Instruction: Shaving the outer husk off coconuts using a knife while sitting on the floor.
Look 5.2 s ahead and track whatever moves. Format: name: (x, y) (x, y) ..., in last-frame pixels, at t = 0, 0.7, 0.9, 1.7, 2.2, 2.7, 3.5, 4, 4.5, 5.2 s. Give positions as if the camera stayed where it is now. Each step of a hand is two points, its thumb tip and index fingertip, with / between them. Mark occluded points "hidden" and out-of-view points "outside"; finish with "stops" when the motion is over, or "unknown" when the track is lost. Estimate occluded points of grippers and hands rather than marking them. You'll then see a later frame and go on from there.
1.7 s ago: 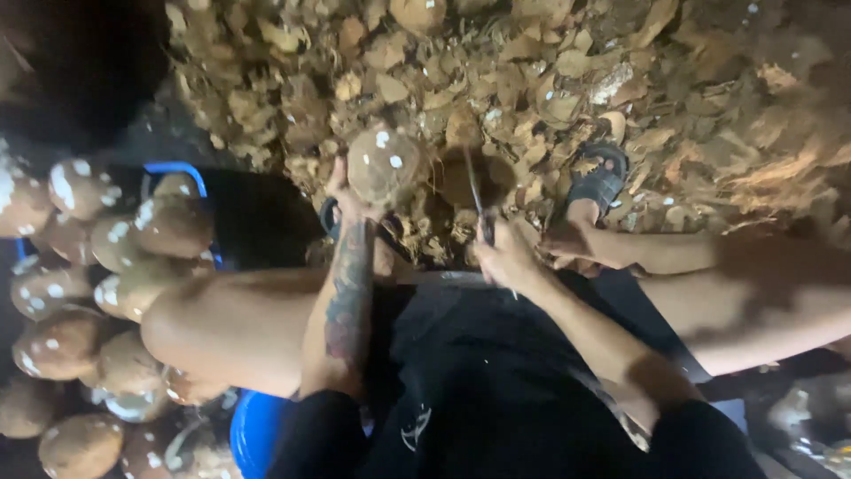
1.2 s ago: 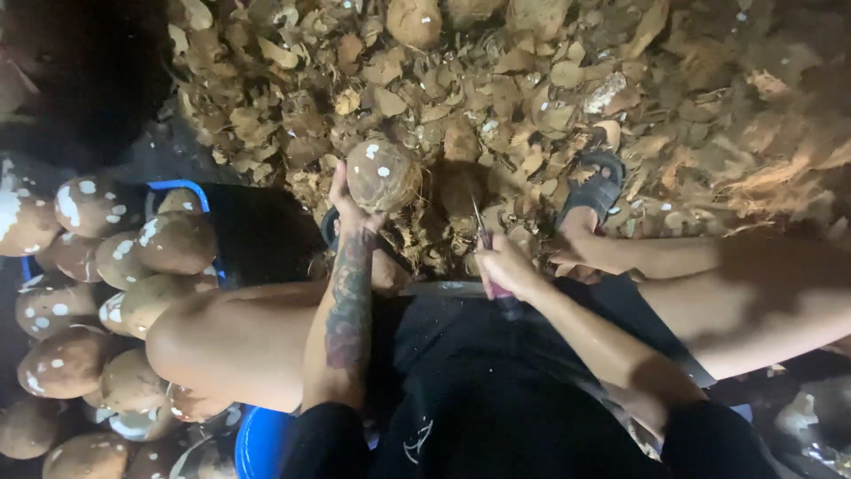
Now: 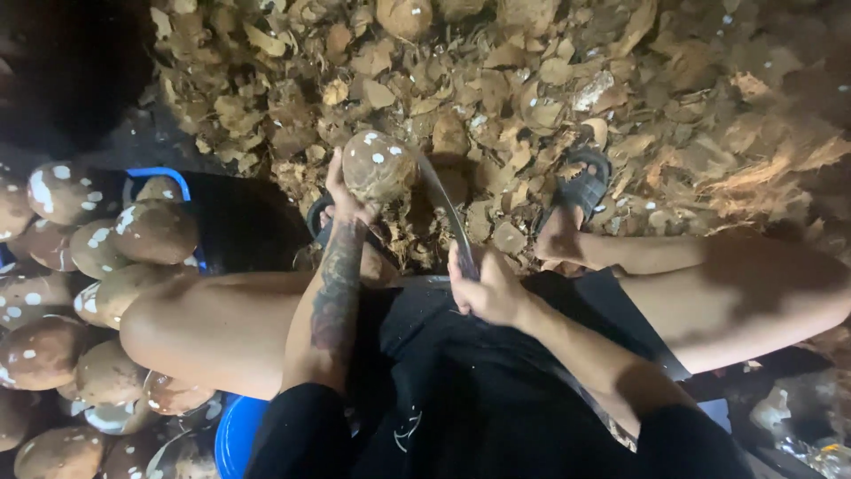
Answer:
curved knife: (452, 222) (479, 189) (454, 211) (467, 200) (471, 225) (455, 225) (457, 202) (467, 217) (464, 227) (472, 209)
left hand: (337, 142)/(369, 141) (333, 124)/(381, 109) (364, 138)/(386, 140) (330, 141)/(365, 127) (349, 142)/(377, 139) (362, 139)/(374, 144) (354, 147)/(379, 141) (342, 145)/(369, 141) stops
right hand: (448, 277)/(463, 296) (463, 243)/(466, 236) (446, 251)/(451, 225) (475, 243)/(473, 244) (458, 243)/(471, 263) (452, 250)/(464, 265) (460, 282)/(468, 287) (463, 251)/(477, 274) (460, 253)/(466, 266) (462, 257)/(472, 252)

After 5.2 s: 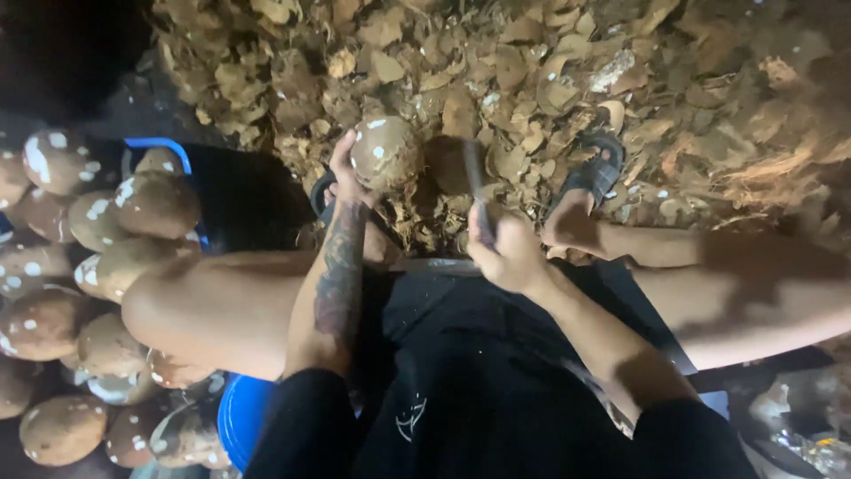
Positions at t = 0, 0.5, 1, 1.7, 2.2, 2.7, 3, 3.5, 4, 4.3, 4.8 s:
white-spotted brown coconut: (386, 152) (376, 137) (395, 148) (390, 135) (396, 146) (397, 159) (377, 139) (381, 136) (389, 146) (390, 154) (384, 140)
curved knife: (479, 197) (488, 174) (446, 196) (477, 177) (477, 203) (449, 197) (522, 131) (477, 174) (450, 186) (574, 276) (541, 159)
left hand: (346, 130)/(374, 126) (312, 126)/(365, 110) (376, 127)/(380, 116) (348, 121)/(376, 114) (357, 121)/(386, 120) (366, 127)/(380, 123) (337, 125)/(366, 119) (342, 128)/(371, 119) (353, 127)/(378, 124) (362, 131)/(385, 132) (345, 113)/(375, 112)
right hand: (466, 246)/(477, 241) (483, 221)/(488, 226) (451, 232)/(463, 253) (476, 223)/(477, 238) (468, 238)/(477, 256) (453, 228)/(463, 249) (468, 241)/(475, 242) (468, 228)/(481, 245) (453, 237)/(461, 247) (469, 240)/(488, 248) (478, 239)/(493, 221)

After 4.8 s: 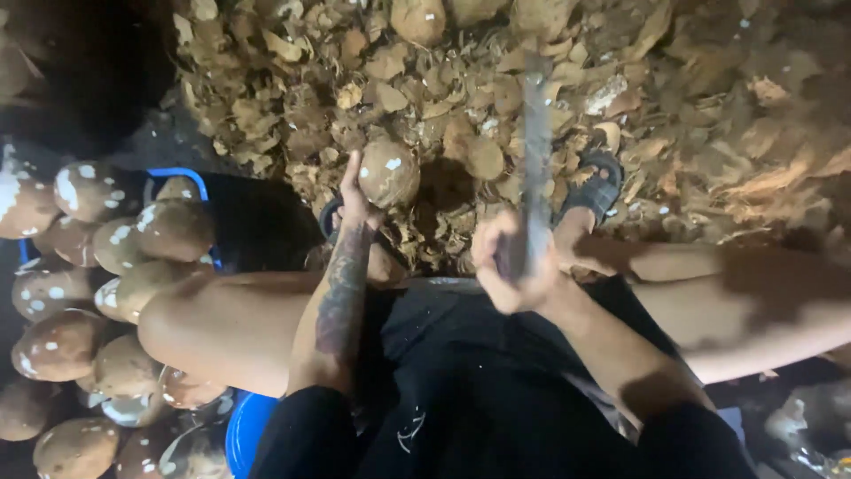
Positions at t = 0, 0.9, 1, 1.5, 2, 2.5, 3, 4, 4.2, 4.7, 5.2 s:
white-spotted brown coconut: (387, 173) (393, 171) (391, 171) (403, 175) (390, 172) (389, 184) (387, 173) (396, 177) (393, 180) (400, 189) (408, 184)
curved knife: (532, 186) (463, 223) (455, 204) (466, 219) (467, 248) (448, 227) (564, 278) (486, 184) (451, 229) (516, 235) (469, 207)
left hand: (350, 151)/(379, 148) (338, 155)/(381, 142) (336, 153)/(382, 139) (368, 153)/(388, 150) (354, 151)/(381, 148) (357, 158)/(381, 155) (357, 155)/(375, 151) (357, 152)/(383, 148) (363, 155)/(388, 157) (381, 158)/(403, 163) (394, 159)/(407, 162)
right hand: (477, 263)/(490, 246) (466, 261)/(471, 265) (467, 258)/(470, 257) (467, 258)/(478, 276) (465, 261)/(473, 280) (468, 254)/(466, 244) (455, 251)/(463, 245) (471, 245)/(477, 247) (473, 265)/(485, 257) (490, 266)/(494, 259) (473, 263)/(480, 247)

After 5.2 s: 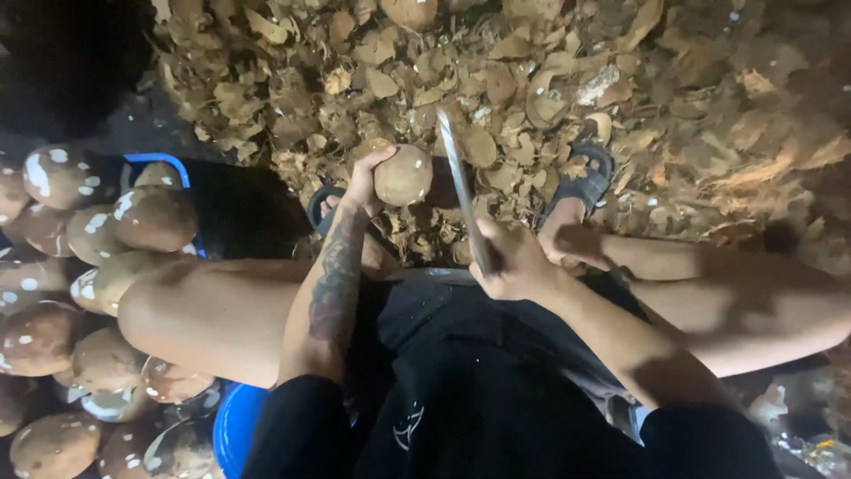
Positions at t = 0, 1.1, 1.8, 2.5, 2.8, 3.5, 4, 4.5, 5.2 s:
white-spotted brown coconut: (402, 174) (403, 173) (402, 176) (390, 176) (401, 171) (399, 182) (403, 173) (410, 169) (388, 161)
curved knife: (464, 200) (490, 191) (547, 283) (430, 209) (454, 199) (457, 208) (425, 230) (471, 227) (489, 175)
left hand: (388, 148)/(401, 151) (374, 140)/(391, 138) (378, 148)/(395, 147) (370, 141)/(393, 143) (379, 129)/(398, 135) (387, 147)/(399, 147) (378, 139)/(399, 145) (375, 138)/(402, 141) (359, 131)/(412, 134)
right hand: (467, 256)/(474, 241) (473, 252)/(480, 239) (475, 258)/(496, 272) (472, 264)/(475, 256) (463, 259)/(472, 240) (471, 252)/(475, 249) (454, 248)/(463, 241) (467, 254)/(471, 227) (478, 210)/(482, 204)

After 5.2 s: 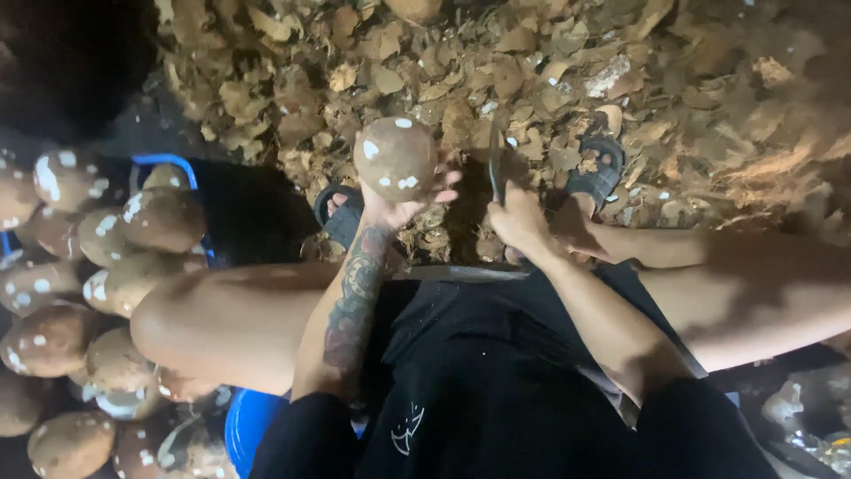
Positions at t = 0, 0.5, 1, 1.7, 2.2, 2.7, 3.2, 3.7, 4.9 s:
white-spotted brown coconut: (395, 158) (408, 158) (414, 169) (388, 153) (413, 169) (397, 66) (113, 179) (143, 165) (60, 295)
curved knife: (497, 173) (484, 187) (454, 190) (480, 154) (467, 138) (448, 202) stops
left hand: (366, 127)/(420, 131) (370, 128)/(402, 126) (380, 136)/(407, 136) (349, 127)/(383, 127) (379, 144)/(401, 146) (293, 120)/(313, 81) outside/(1, 459) (168, 404)/(118, 396) (186, 365)/(139, 345)
right hand: (485, 209)/(490, 202) (477, 212)/(485, 218) (475, 225)/(474, 211) (465, 187)/(478, 184) (474, 177)/(477, 147) (346, 162)/(391, 98) outside (37, 334)/(28, 266) (519, 94)/(499, 93)

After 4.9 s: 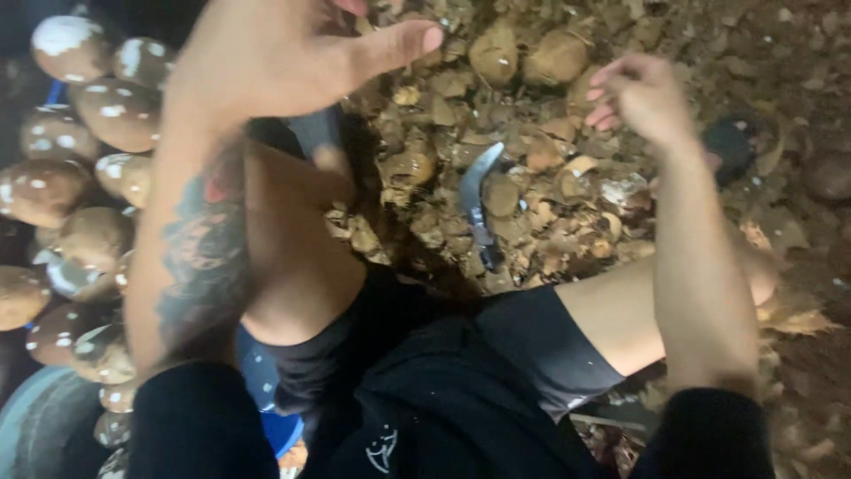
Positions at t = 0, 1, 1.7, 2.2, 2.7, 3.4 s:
hairy tan coconut: (497, 55) (514, 56) (551, 24) (505, 28) (518, 58) (511, 72)
left hand: (427, 30)/(389, 13) (412, 32)/outside (460, 72)/outside (500, 67)/outside (555, 91)/outside (513, 43)/(519, 9)
right hand: (611, 83)/(596, 79) (529, 25)/(530, 9) outside outside (598, 54)/(593, 52) (680, 45)/(675, 38)

